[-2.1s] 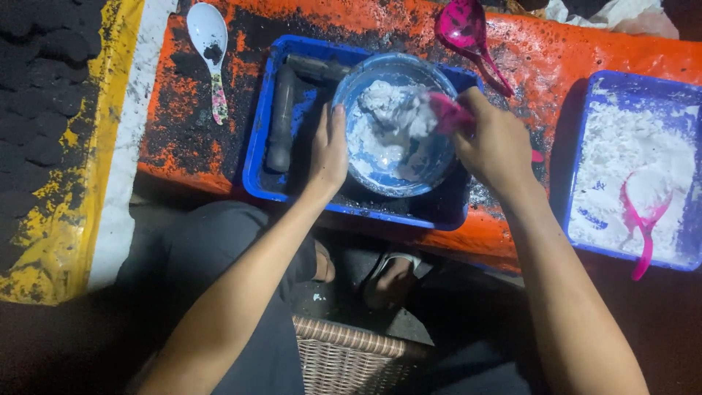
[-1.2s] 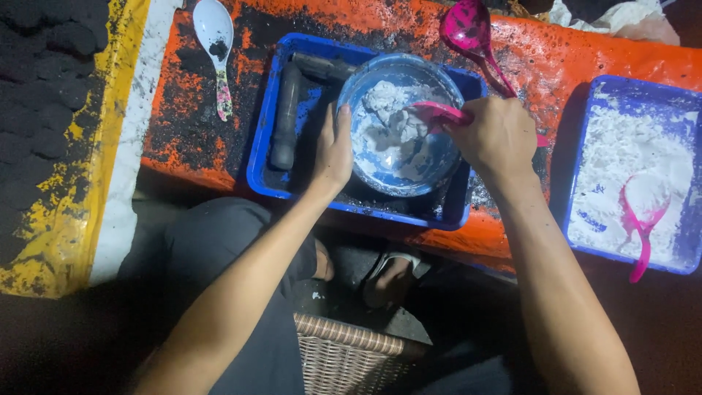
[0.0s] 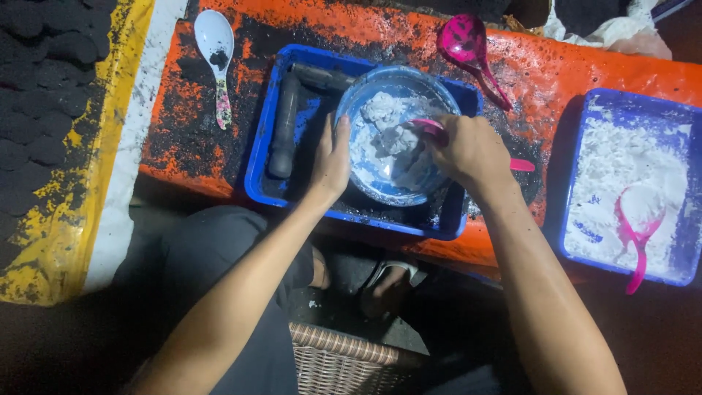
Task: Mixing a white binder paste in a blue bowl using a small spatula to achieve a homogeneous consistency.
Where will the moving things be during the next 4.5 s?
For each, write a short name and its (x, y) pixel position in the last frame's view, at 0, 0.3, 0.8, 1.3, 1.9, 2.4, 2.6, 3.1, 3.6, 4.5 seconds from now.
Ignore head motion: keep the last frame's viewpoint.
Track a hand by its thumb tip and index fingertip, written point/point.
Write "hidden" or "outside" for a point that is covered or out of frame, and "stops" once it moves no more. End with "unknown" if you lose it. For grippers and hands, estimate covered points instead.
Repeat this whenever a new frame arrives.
pink plastic ladle: (458, 140) (463, 138) (460, 140) (463, 147) (455, 143) (455, 142) (453, 142) (454, 142) (456, 137) (460, 118)
right hand: (431, 145)/(436, 143) (432, 140)/(442, 145) (429, 143)/(441, 144) (442, 136)/(444, 129) (418, 137)/(434, 147) (429, 149)/(439, 134) (427, 150)/(438, 135) (422, 150)/(440, 143) (429, 140)/(447, 144) (447, 136)/(454, 105)

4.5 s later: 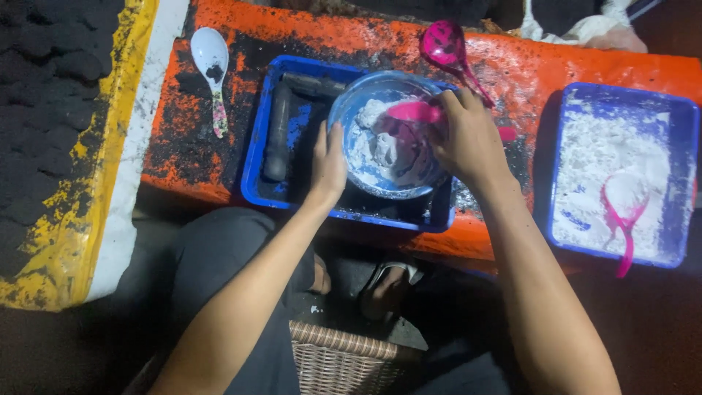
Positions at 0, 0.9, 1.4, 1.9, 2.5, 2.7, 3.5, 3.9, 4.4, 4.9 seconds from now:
round blue bowl: (393, 135) (388, 133) (386, 132) (383, 131) (385, 135) (384, 133) (382, 134) (374, 134) (352, 120) (356, 124)
pink plastic ladle: (441, 116) (398, 101) stops
pink ladle coated in white powder: (625, 217) (631, 216) (621, 186) (596, 167) (589, 172) (590, 184) (604, 184) (610, 184) (618, 191) (630, 197)
left hand: (342, 123)/(333, 122) (335, 128)/(329, 120) (326, 125)/(313, 123) (324, 125)/(319, 118) (327, 126)/(315, 121) (327, 124)/(317, 118) (324, 124)/(321, 117) (313, 123)/(301, 121) (285, 116)/(272, 115) (292, 117)/(279, 114)
right hand: (429, 133)/(433, 103) (611, 227)/(642, 224) (622, 198)/(630, 185) (588, 151)/(613, 167) (581, 163)/(585, 177) (574, 176)/(577, 185) (600, 200)/(602, 193) (603, 187)/(607, 192) (608, 205)/(609, 200) (615, 214)/(626, 210)

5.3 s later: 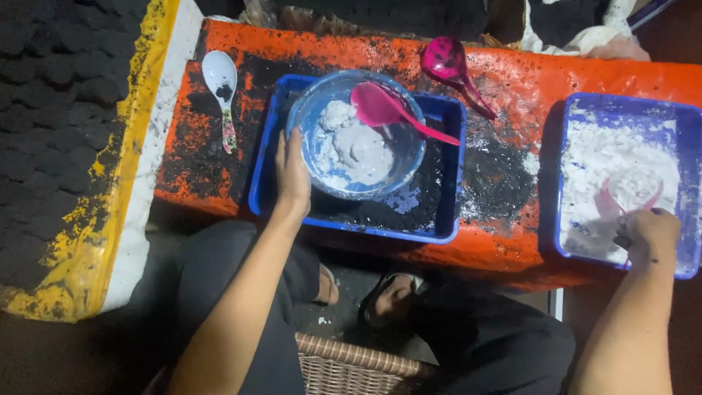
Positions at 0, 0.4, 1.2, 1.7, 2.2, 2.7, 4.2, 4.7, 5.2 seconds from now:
round blue bowl: (356, 135) (357, 138) (376, 155) (378, 154) (374, 150) (373, 155) stops
pink ladle coated in white powder: (633, 208) (633, 214) (440, 149) (407, 149) (402, 140) (405, 141) (416, 144) (409, 144) (419, 138)
left hand: (294, 132)/(281, 131) (296, 133)/(287, 129) (327, 146)/(315, 142) (326, 148)/(323, 141) stops
right hand: (623, 223)/(628, 215) (630, 232)/(626, 217) (442, 166)/(441, 146) (407, 162)/(406, 145) (405, 150)/(404, 134) (408, 146)/(406, 137) (406, 144)/(419, 147) (402, 144)/(421, 144) (407, 134)/(423, 131)

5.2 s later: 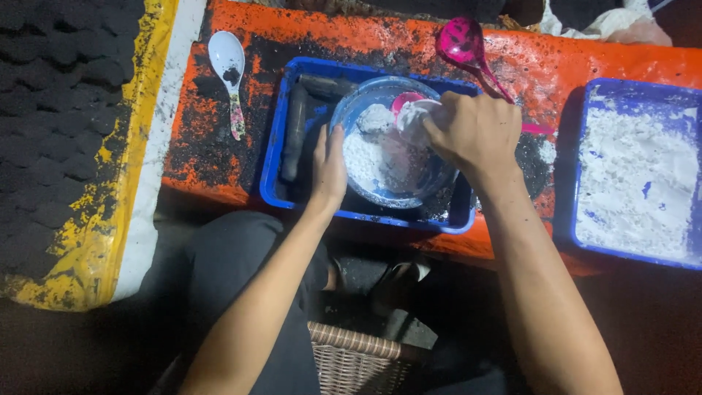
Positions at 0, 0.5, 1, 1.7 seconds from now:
pink ladle coated in white powder: (441, 123) (439, 119) (538, 118) (638, 176)
left hand: (344, 129)/(337, 123) (337, 130)/(331, 126) (332, 128)/(320, 123) (328, 122)/(317, 116)
right hand: (429, 118)/(445, 115) (438, 136)/(443, 106) (527, 123)/(525, 100) (637, 179)/(653, 164)

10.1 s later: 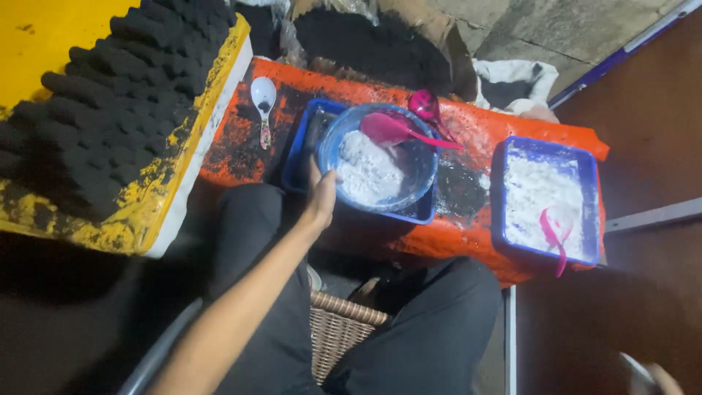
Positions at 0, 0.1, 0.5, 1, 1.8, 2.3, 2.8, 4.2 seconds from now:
round blue bowl: (378, 157) (380, 148) (369, 134) (376, 124) (374, 145) (378, 142) stops
pink plastic ladle: (404, 132) (404, 132) (404, 132) (404, 101) (407, 150) (397, 166) (408, 149) (403, 155)
left hand: (339, 179)/(316, 155) (337, 163)/(314, 142) (331, 146)/(312, 131) (343, 132)/(326, 119) (345, 141)/(337, 124) (350, 132)/(343, 122) (351, 141)/(345, 121) (353, 139)/(349, 121)
right hand: (598, 335)/(596, 326) (568, 303)/(570, 294) (425, 153)/(435, 132) (409, 119)/(418, 103) (409, 150)/(412, 146) (398, 163)/(396, 158) (409, 152)/(410, 134) (399, 152)/(399, 153)

